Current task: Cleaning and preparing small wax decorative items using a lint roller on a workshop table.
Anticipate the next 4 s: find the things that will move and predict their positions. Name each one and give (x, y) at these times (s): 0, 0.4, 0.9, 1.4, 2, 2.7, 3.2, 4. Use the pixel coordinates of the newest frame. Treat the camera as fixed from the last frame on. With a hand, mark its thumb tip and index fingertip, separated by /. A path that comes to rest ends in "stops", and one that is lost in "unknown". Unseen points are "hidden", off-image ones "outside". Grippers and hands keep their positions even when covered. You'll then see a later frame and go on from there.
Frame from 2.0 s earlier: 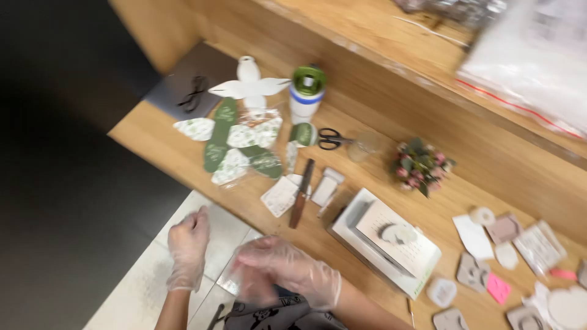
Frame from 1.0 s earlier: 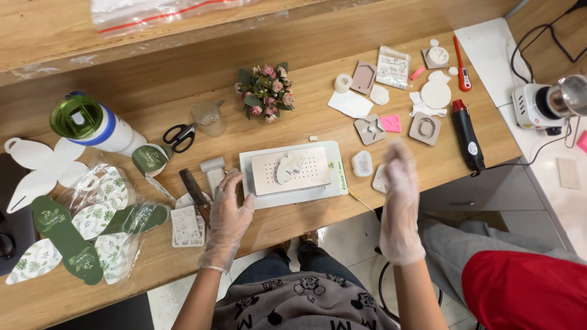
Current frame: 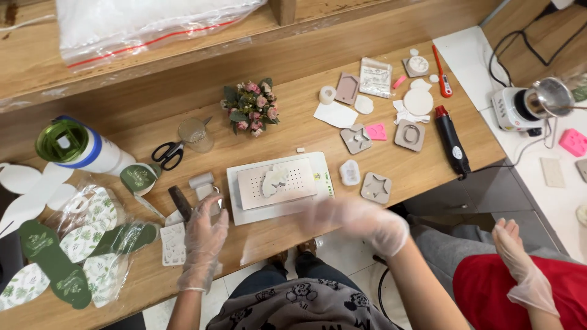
left hand: (227, 211)/(223, 197) (193, 225)/(187, 219) (221, 205)/(215, 199) (226, 190)/(220, 180) (239, 177)/(236, 163) (236, 180)/(233, 165) (242, 183)/(239, 167) (239, 192)/(233, 178)
right hand: (363, 201)/(331, 195) (340, 165)/(332, 147) (308, 222)/(297, 204) (353, 210)/(336, 188) (395, 200)/(381, 178) (417, 199)/(405, 170) outside (324, 205)/(314, 195)

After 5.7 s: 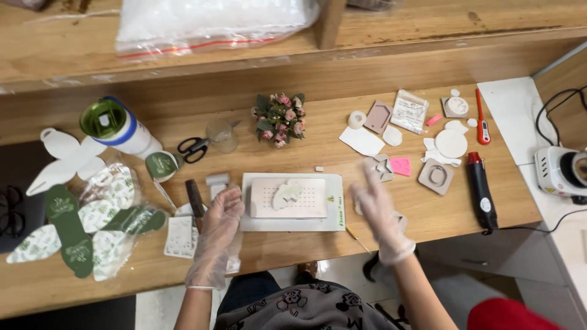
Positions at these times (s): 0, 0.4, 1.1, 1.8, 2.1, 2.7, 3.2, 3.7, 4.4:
left hand: (240, 207)/(237, 191) (202, 205)/(204, 189) (213, 204)/(221, 190) (203, 208)/(214, 194) (207, 211)/(217, 197) (200, 209)/(211, 196) (202, 208)/(212, 194) (204, 216)/(216, 204) (208, 216)/(220, 208)
right hand: (350, 196)/(353, 177) (309, 218)/(314, 202) (281, 235)/(284, 230) (316, 227)/(353, 203) (315, 228)/(320, 209) (250, 259)/(250, 252) (285, 236)/(295, 216) (205, 281)/(204, 258) (216, 270)/(218, 246)

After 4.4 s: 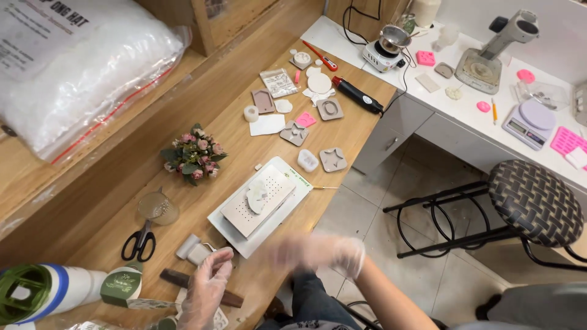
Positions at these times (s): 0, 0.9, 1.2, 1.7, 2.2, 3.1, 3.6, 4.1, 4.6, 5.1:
left hand: (229, 263)/(231, 251) (217, 268)/(217, 254) (214, 288)/(214, 274) (210, 309)/(207, 292) (230, 287)/(228, 272) (213, 278)/(211, 263) (223, 289)/(222, 275) (269, 226)/(234, 203) (267, 204)/(236, 190) (266, 205)/(239, 196)
right hand: (287, 259)/(267, 254) (316, 216)/(300, 208) (292, 278)/(271, 261) (288, 264)/(286, 247) (300, 195)/(300, 169) (301, 187)/(295, 167) (304, 217)/(297, 211) (311, 210)/(304, 218) (306, 123)/(296, 113) (264, 139)/(256, 138)

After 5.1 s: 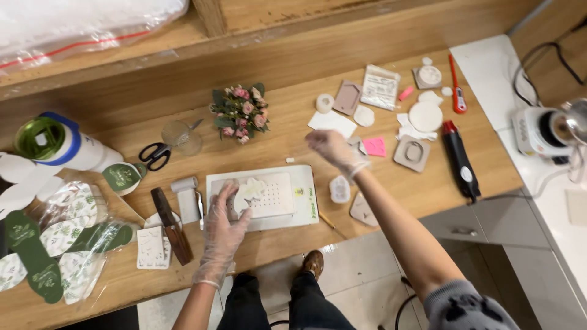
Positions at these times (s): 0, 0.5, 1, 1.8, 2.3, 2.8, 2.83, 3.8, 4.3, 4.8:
small white wax piece: (290, 159) (291, 161) (293, 163) (213, 219) (226, 193) stops
left hand: (251, 214)/(234, 186) (247, 217)/(229, 184) (252, 218)/(238, 189) (223, 223)/(220, 213) (226, 205)/(215, 185) (197, 227)/(194, 220) (196, 227)/(194, 220) (188, 221)/(189, 213) (200, 212)/(201, 205) (233, 191)/(236, 180)
right hand: (310, 146)/(305, 138) (288, 161)/(284, 161) (298, 171)/(287, 159) (295, 245)/(293, 228) (302, 226)/(302, 210) (313, 197)/(319, 175) (295, 236)/(293, 217) (327, 171)/(321, 163) (274, 263)/(252, 240) (305, 256)/(293, 242)

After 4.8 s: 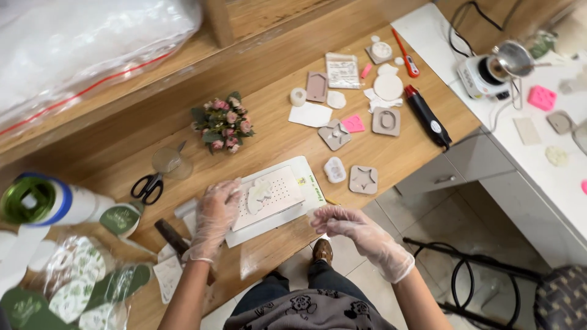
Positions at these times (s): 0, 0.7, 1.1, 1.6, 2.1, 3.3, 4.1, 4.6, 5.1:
left hand: (240, 194)/(240, 182) (309, 120)/(311, 116) (306, 105)/(315, 106) (314, 93)/(323, 90) (312, 116)/(308, 115) (233, 237)/(237, 229) (278, 221)/(259, 181) (279, 218)/(261, 179) (276, 223)/(259, 182)
right hand: (328, 224)/(313, 216) (405, 206)/(390, 202) (441, 207)/(425, 203) (436, 195)/(422, 192) (408, 173)/(393, 172) (316, 201)/(311, 184) (319, 250)/(300, 243) (318, 201)/(320, 178) (309, 270)/(289, 263)

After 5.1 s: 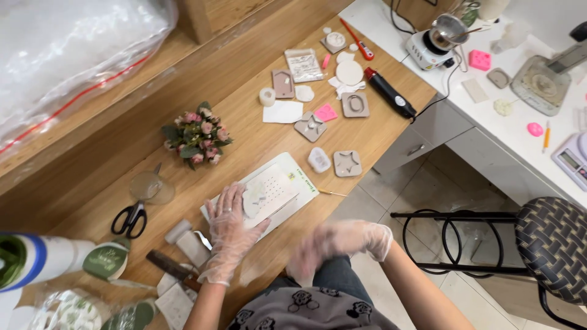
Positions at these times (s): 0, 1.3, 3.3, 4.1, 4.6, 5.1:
yellow-handled awl: (330, 192) (344, 122) (313, 117) stops
white lint roller: (188, 243) (188, 243) (180, 224) (158, 277) (185, 282) (204, 294)
left hand: (268, 221)/(242, 183) (243, 240)/(189, 225) (192, 218)/(164, 216) (128, 266)/(168, 220) (167, 267)/(197, 226) (185, 265)/(223, 231)
right hand: (314, 252)/(293, 251) (355, 133)/(348, 135) (247, 301)/(233, 306) (157, 282)/(171, 265) (199, 270)/(201, 266) (202, 292)/(209, 281)

